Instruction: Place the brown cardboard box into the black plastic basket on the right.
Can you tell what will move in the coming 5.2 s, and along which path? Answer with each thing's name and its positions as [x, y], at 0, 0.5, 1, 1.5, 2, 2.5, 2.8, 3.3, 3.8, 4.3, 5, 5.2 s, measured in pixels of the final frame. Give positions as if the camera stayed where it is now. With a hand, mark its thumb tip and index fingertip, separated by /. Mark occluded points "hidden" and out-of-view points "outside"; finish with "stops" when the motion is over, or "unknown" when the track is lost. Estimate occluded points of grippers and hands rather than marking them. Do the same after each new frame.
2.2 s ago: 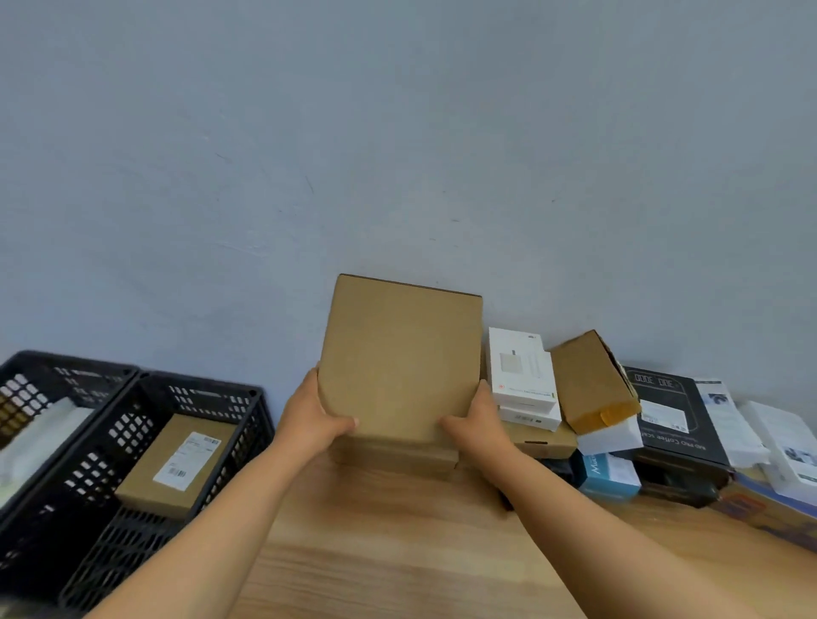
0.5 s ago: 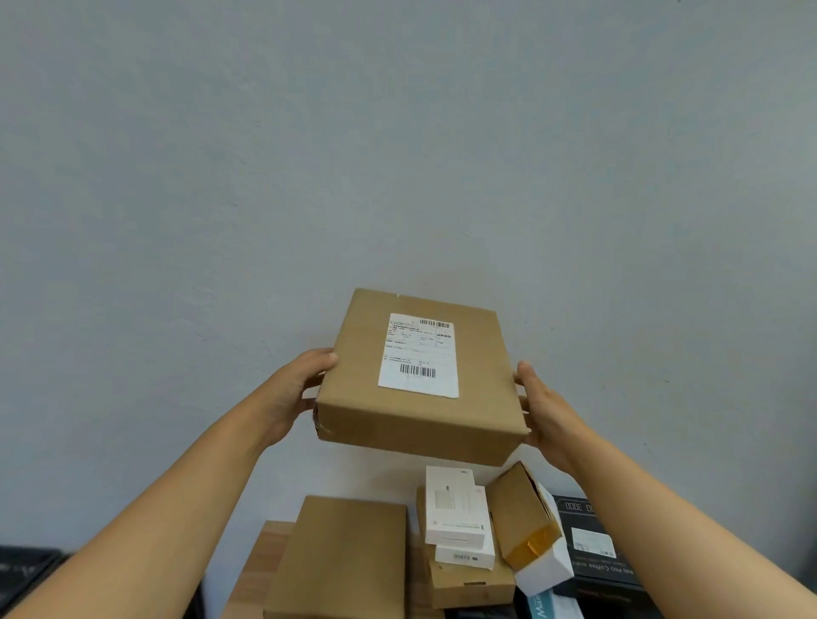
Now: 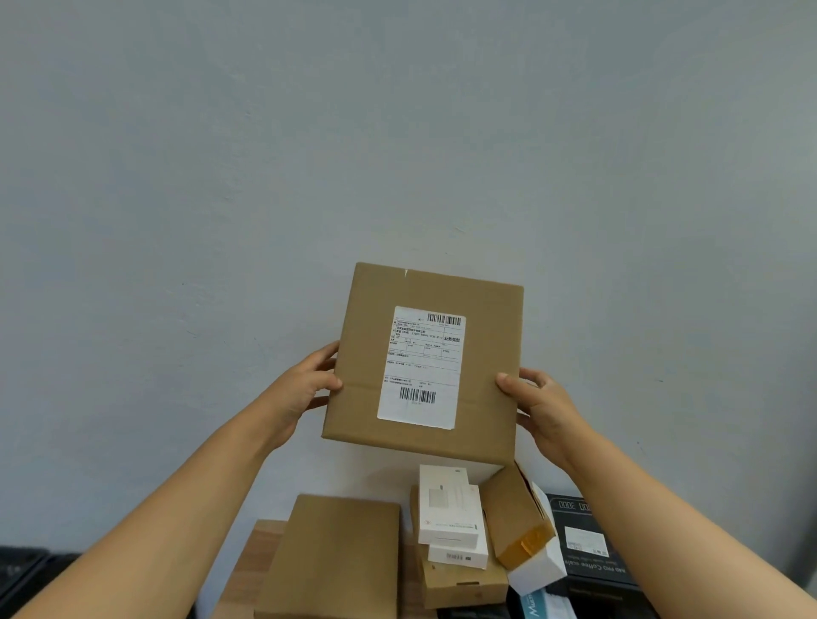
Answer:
brown cardboard box: [426, 364] [368, 398] [160, 468] outside outside outside outside outside outside outside outside outside
left hand: [338, 379]/[353, 342] [277, 434]/[280, 384] outside outside outside outside outside outside outside outside outside/[7, 583] outside/[31, 565]
right hand: [495, 378]/[505, 370] [437, 410]/[439, 397] [245, 488]/[264, 455] outside outside outside/[13, 598] outside/[33, 618] outside outside outside [37, 612]/[72, 579] [42, 598]/[77, 563]

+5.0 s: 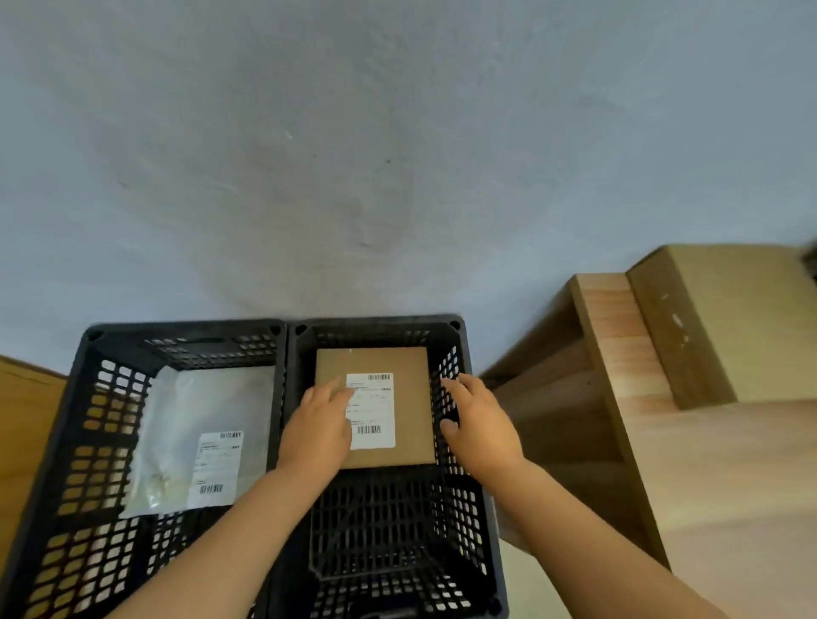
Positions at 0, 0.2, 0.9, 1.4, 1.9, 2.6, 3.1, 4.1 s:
brown cardboard box: [730, 323] [730, 323] [730, 323] [730, 323] [714, 325] [692, 355] [744, 312] outside
left hand: [340, 413]/[351, 377] [399, 410]/[406, 371] outside outside [801, 383]/[742, 352] [775, 428]/[716, 381] outside unknown
right hand: [446, 413]/[444, 371] [506, 425]/[503, 374] outside outside outside outside outside unknown

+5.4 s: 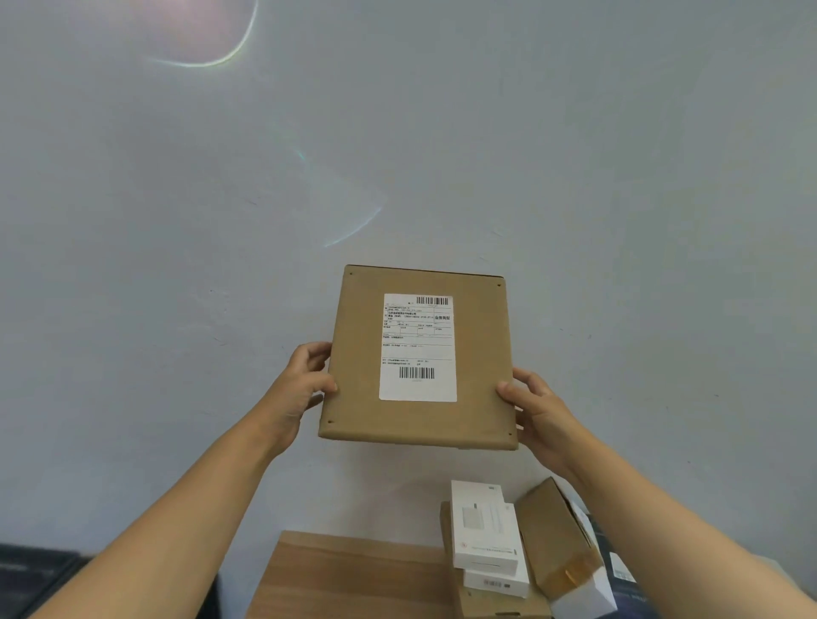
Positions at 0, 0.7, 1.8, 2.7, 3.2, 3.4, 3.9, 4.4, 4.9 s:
brown cardboard box: [420, 357] [394, 386] [36, 516] [63, 546] outside outside outside outside outside
left hand: [337, 388]/[342, 351] [340, 427]/[314, 376] outside outside outside outside outside/[26, 614] outside outside/[89, 573]
right hand: [495, 386]/[496, 371] [478, 427]/[480, 395] outside/[17, 580] outside/[51, 536] outside/[69, 610] outside outside outside outside

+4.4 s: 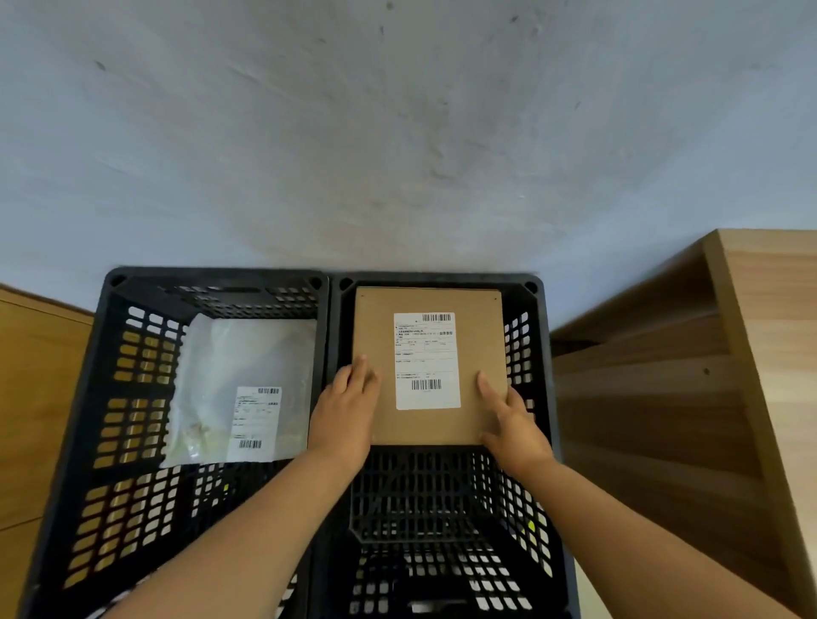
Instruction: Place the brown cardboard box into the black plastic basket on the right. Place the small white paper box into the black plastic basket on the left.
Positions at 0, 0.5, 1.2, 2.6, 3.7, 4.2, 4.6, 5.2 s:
brown cardboard box: [430, 366] [430, 364] [431, 366] [534, 379] stops
left hand: [362, 424]/[374, 363] [368, 382]/[389, 294] [372, 383]/[389, 296] outside outside outside unknown
right hand: [486, 430]/[480, 367] [483, 427]/[482, 364] [482, 370]/[485, 294] outside outside outside unknown

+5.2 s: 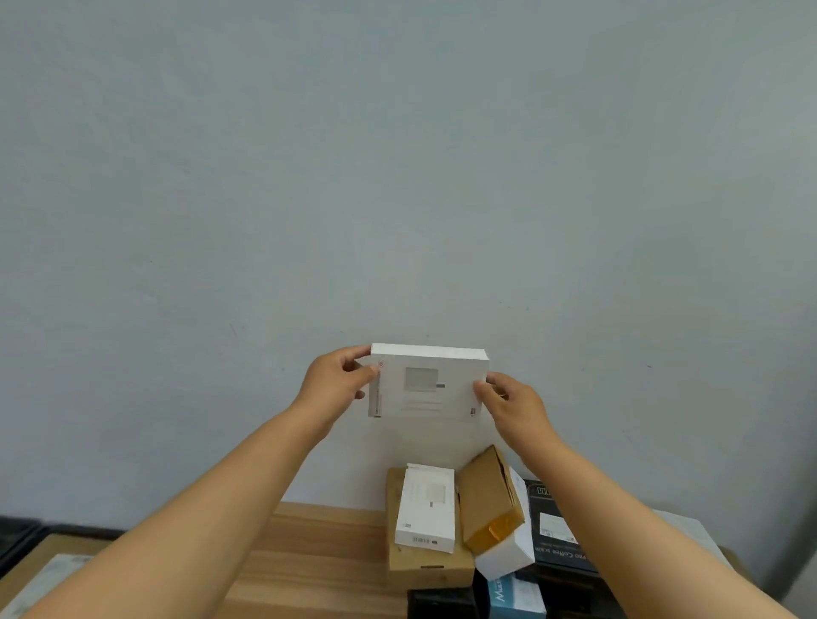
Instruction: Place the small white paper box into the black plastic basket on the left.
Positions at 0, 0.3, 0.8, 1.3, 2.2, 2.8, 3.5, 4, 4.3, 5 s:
small white paper box: [428, 382] [433, 366] [444, 341] [460, 377] [333, 444] outside outside outside outside outside
left hand: [373, 364]/[378, 345] [365, 339]/[380, 338] [388, 360]/[379, 329] [417, 332]/[406, 299] [286, 484]/[291, 433] outside outside outside outside outside
right hand: [480, 377]/[471, 390] [500, 355]/[475, 383] [490, 376]/[500, 345] [498, 406]/[488, 391] [355, 490]/[357, 470] outside outside outside outside outside

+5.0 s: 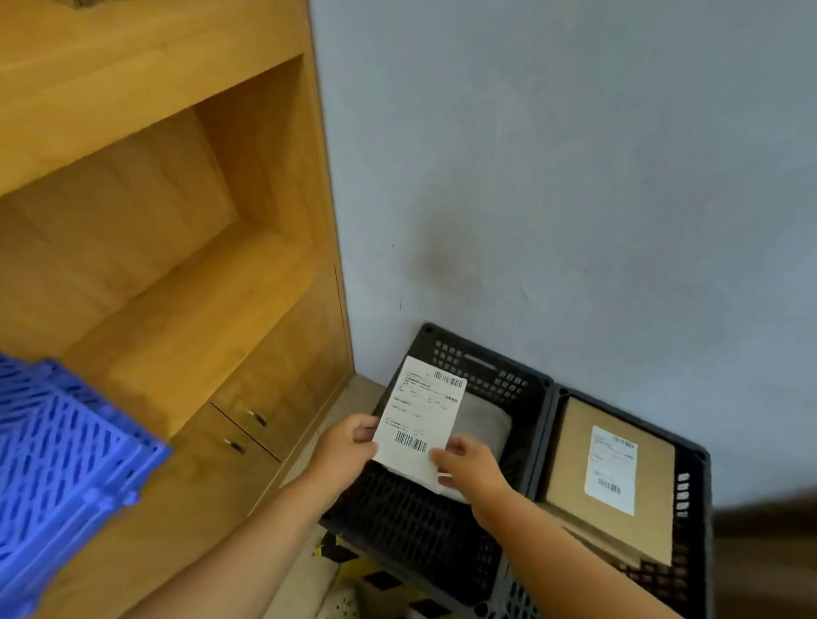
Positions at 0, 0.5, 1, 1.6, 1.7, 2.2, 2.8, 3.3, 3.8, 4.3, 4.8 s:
small white paper box: [420, 420] [413, 480] [401, 490] [388, 493] [388, 492] [390, 491] [400, 485] [409, 496] [409, 496] hidden hidden
left hand: [370, 450]/[382, 425] [375, 495]/[387, 477] [376, 499]/[386, 487] [367, 513]/[384, 489] [365, 514]/[385, 493] [364, 511]/[388, 490] [392, 482]/[403, 468] [444, 423]/[453, 407] [622, 431]/[633, 398] outside unknown
right hand: [432, 453]/[433, 445] [418, 509]/[425, 502] [416, 508]/[418, 498] [409, 504]/[403, 486] [412, 516]/[408, 496] [408, 514]/[413, 499] [427, 498]/[427, 483] [485, 449]/[487, 431] [690, 497]/[685, 471] outside unknown

